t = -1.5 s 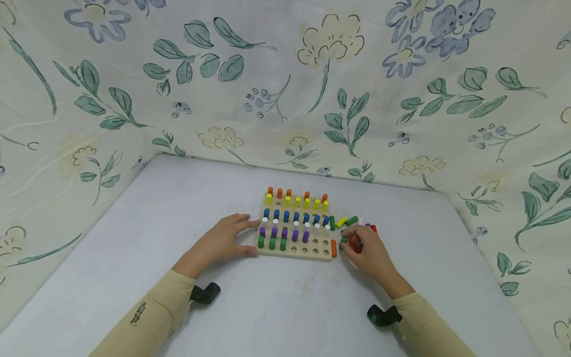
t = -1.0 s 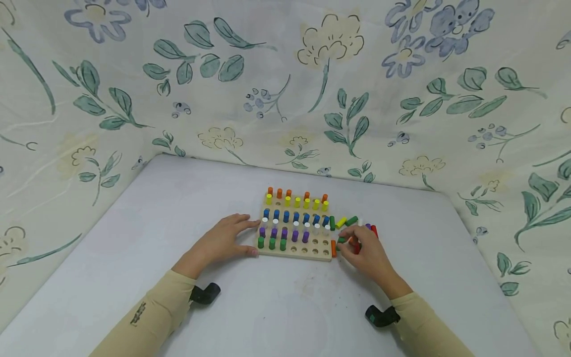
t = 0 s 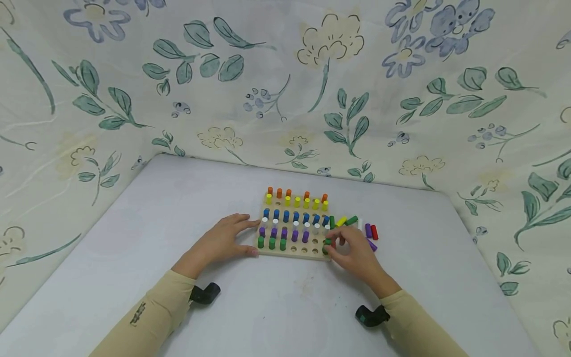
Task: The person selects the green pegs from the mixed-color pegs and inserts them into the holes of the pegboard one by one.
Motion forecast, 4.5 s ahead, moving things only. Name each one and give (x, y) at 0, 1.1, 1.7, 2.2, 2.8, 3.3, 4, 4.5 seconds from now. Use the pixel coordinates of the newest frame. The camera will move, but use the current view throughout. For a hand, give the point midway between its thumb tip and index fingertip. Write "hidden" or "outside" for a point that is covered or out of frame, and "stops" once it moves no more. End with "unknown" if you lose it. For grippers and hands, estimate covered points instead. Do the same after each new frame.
green peg: (328, 242) (313, 242) (305, 242) (300, 241) (295, 244) stops
right hand: (310, 242) (295, 244) (287, 243) (282, 242) (280, 243) (280, 244) (286, 243) (295, 243)

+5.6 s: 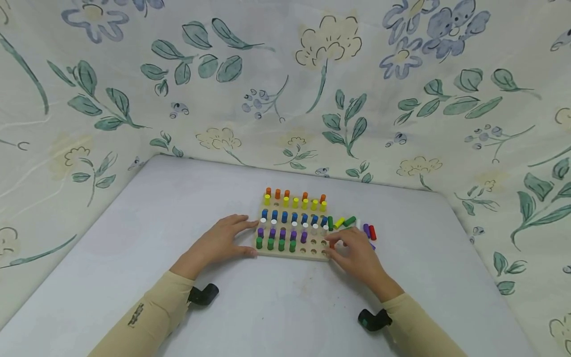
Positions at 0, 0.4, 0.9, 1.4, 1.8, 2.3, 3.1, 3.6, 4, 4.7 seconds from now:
right hand: (310, 244) (316, 246) (325, 245) (336, 247) (340, 247) (342, 247) (344, 242) (346, 241) (345, 246) (345, 249)

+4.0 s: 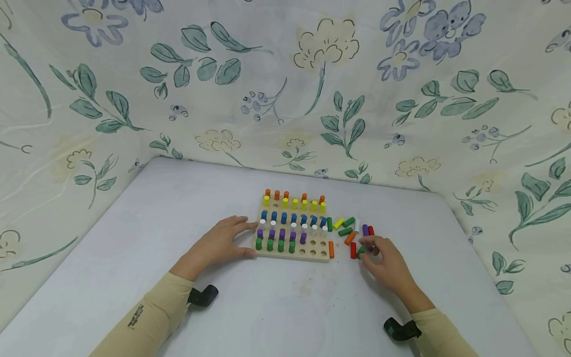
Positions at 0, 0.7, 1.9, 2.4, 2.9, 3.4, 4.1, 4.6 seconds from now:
green peg: (361, 252) (360, 252) (349, 249) (341, 248) (333, 250) (321, 249) (310, 248) (305, 248)
right hand: (344, 247) (344, 250) (333, 248) (324, 247) (317, 247) (306, 246) (295, 244) (291, 246)

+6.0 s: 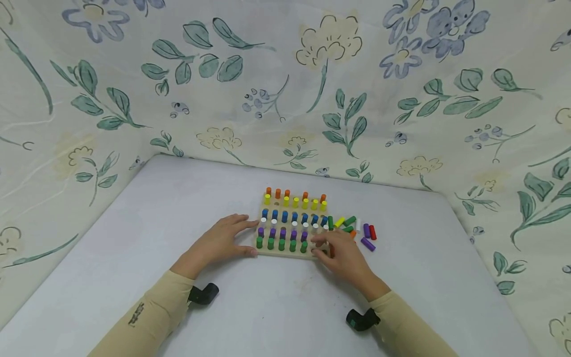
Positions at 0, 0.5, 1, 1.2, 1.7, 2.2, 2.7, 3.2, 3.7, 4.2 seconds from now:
right hand: (297, 245) (302, 245) (309, 243) (312, 241) (319, 237) (324, 232) (328, 229) stops

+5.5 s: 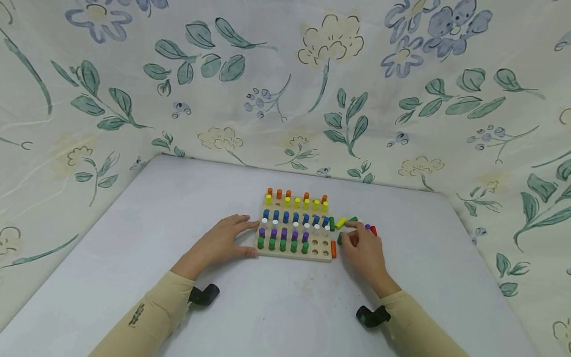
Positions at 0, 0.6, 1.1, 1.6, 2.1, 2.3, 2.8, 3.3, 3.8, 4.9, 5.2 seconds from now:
right hand: (329, 229) (331, 229) (326, 233) (326, 234) (326, 234) (326, 234) (326, 234) (325, 233) (323, 233) (317, 235) (317, 236)

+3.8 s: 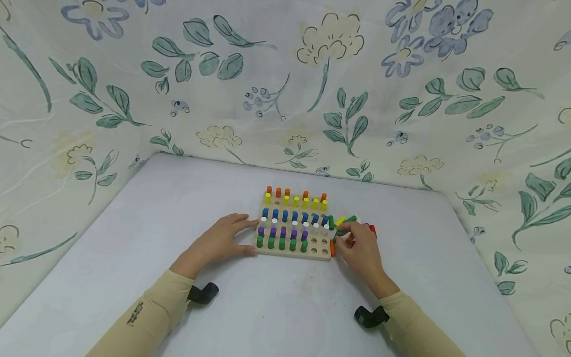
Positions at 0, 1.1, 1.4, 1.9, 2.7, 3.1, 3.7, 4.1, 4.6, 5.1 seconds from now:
green peg: (340, 233) (335, 234) (335, 235) (331, 237) (325, 240) (321, 242) (317, 245) stops
right hand: (322, 232) (316, 234) (316, 235) (313, 236) (308, 238) (304, 241) (301, 244) (300, 244) (304, 244) (308, 243)

